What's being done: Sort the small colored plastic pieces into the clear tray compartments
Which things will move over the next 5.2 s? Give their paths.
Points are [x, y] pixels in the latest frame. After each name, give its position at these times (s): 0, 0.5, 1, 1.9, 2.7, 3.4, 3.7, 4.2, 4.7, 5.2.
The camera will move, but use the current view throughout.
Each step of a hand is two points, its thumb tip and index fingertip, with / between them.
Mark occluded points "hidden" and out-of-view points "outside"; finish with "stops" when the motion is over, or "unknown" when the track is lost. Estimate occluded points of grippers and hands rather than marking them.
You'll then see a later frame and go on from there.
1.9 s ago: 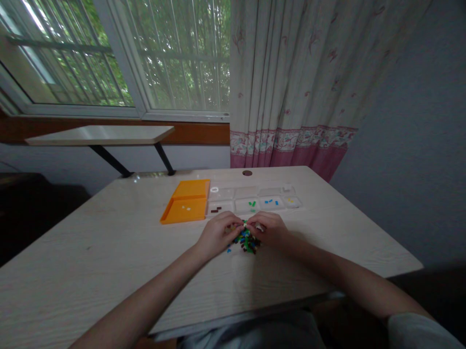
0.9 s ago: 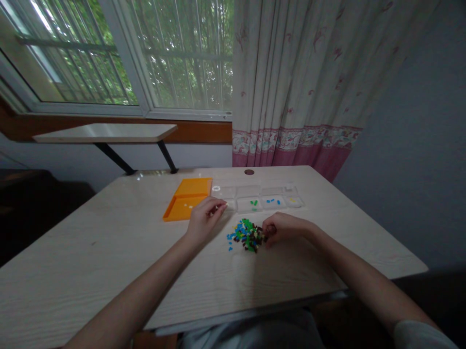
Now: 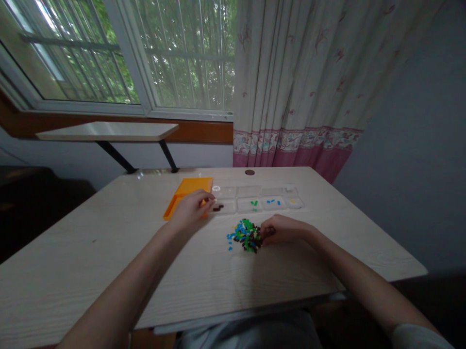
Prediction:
small brown plastic piece: hidden hidden hidden [247, 228] [227, 203] [216, 205] stops
green plastic piece: hidden hidden hidden hidden hidden hidden hidden [246, 230] [246, 229] [254, 212]
left hand: [213, 202]/[213, 202] [193, 202]/[193, 202] [231, 222]/[234, 223] [245, 230]/[246, 230] [225, 207]/[226, 205] [215, 203]/[214, 204] [229, 218]/[230, 218] [242, 236]/[244, 229] [242, 233]/[243, 230] [236, 224]/[244, 218]
right hand: [265, 245]/[264, 242] [266, 244]/[264, 242] [263, 233]/[263, 235] [250, 228]/[249, 229] [248, 255]/[244, 244] [249, 252]/[246, 246] [252, 245]/[248, 245] [251, 231]/[249, 230] [249, 234]/[247, 228] [257, 216]/[256, 212]

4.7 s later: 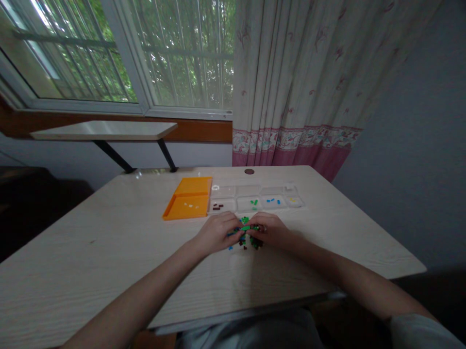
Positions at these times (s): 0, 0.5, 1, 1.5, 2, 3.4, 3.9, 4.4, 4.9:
green plastic piece: [246, 228] [254, 211] [259, 203] [261, 201] [258, 203] [254, 204] stops
small blue plastic piece: hidden hidden hidden hidden hidden hidden [243, 224] [245, 224] [266, 206]
left hand: [242, 232]/[243, 229] [236, 224]/[244, 217] [234, 224]/[246, 218] [234, 225]/[242, 221] [233, 225]/[239, 223] [235, 225]/[236, 226] [240, 224]/[241, 227] [242, 225]/[243, 228] [234, 225]/[234, 228]
right hand: [249, 233]/[247, 227] [257, 215]/[255, 211] [262, 206]/[260, 203] [265, 205]/[262, 201] [260, 204]/[258, 202] [251, 224]/[249, 225] [250, 226]/[248, 225] [249, 225]/[248, 225] [268, 207]/[266, 206]

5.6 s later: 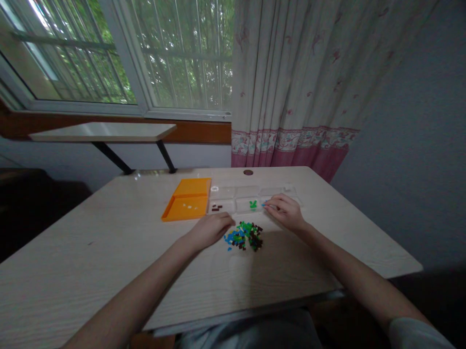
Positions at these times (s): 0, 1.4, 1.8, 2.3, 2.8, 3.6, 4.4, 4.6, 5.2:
small white plastic piece: hidden [235, 222] [244, 221] [245, 222] [244, 221] [230, 209] [185, 202] [184, 206] hidden
left hand: [230, 226]/[235, 227] [232, 223]/[234, 225] [245, 227]/[245, 227] [246, 228]/[244, 227] [245, 227]/[244, 228] [228, 212]/[229, 211] [184, 203]/[183, 203] [182, 209]/[183, 208] [236, 224]/[238, 225]
right hand: [268, 207]/[264, 206] [251, 225]/[249, 226] [248, 226]/[245, 224] [250, 227]/[245, 226] [251, 225]/[246, 224] [251, 229]/[247, 228] [253, 226]/[250, 227] stops

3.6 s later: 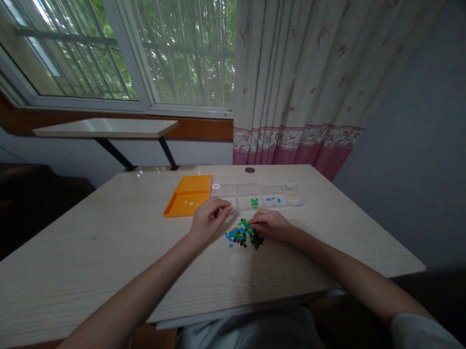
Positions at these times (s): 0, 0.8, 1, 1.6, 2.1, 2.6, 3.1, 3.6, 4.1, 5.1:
small white plastic piece: [232, 207] [187, 199] [186, 202] hidden hidden hidden hidden hidden hidden hidden
green plastic piece: hidden hidden hidden hidden [249, 224] [246, 224] [258, 207] [258, 207] [262, 199] hidden
left hand: [230, 209]/[230, 208] [185, 199]/[184, 199] [184, 205]/[185, 205] [238, 221]/[239, 222] [244, 229]/[245, 226] [243, 228]/[244, 225] [232, 222]/[236, 223] [221, 233]/[221, 234] [222, 234]/[224, 233] [236, 232]/[238, 230]
right hand: [253, 226]/[248, 225] [254, 223]/[252, 224] [255, 221]/[253, 222] [252, 223]/[250, 221] [250, 229]/[248, 225] [250, 228]/[248, 224] [262, 210]/[259, 207] [262, 210]/[259, 207] [263, 202]/[262, 199] [248, 231]/[247, 228]

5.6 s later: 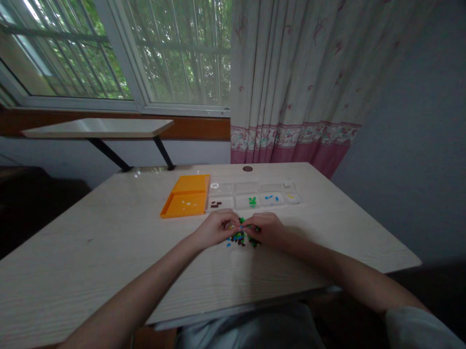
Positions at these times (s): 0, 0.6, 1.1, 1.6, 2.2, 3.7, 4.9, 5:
small blue plastic piece: [241, 228] [249, 218] [255, 212] [256, 209] [270, 195] hidden hidden hidden
small white plastic piece: hidden hidden hidden hidden hidden [227, 206] [178, 200] [179, 197]
left hand: [240, 228]/[239, 228] [230, 225]/[230, 227] [224, 229]/[228, 231] [221, 229]/[225, 231] [221, 229]/[226, 231] [225, 207]/[225, 208] [180, 202]/[177, 205] [180, 199]/[179, 201]
right hand: [245, 230]/[245, 228] [252, 221]/[250, 220] [257, 213]/[255, 213] [259, 211]/[256, 211] [273, 197]/[270, 195] [265, 226]/[259, 226] stops

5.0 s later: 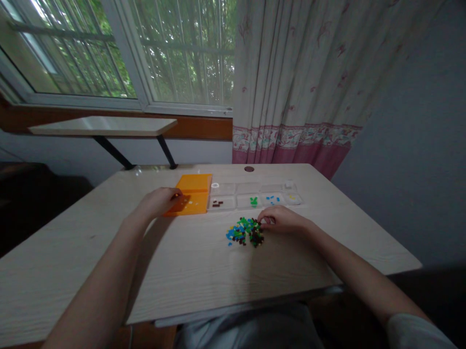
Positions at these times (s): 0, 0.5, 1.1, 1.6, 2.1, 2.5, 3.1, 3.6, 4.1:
long brown plastic piece: hidden hidden [247, 220] [248, 222] [248, 223] [223, 199] [218, 194] [214, 199] [217, 202]
left hand: [182, 197]/[180, 199] [238, 226]/[234, 222] [244, 225]/[242, 219] [244, 227]/[245, 221] [243, 226]/[245, 223] [223, 203]/[223, 201] [216, 198]/[216, 195] [213, 201]/[210, 201] [216, 202]/[214, 203]
right hand: [262, 228]/[259, 225] [256, 220]/[254, 221] [250, 224]/[250, 223] [250, 226]/[250, 225] [251, 225]/[250, 225] [260, 218]/[261, 220] stops

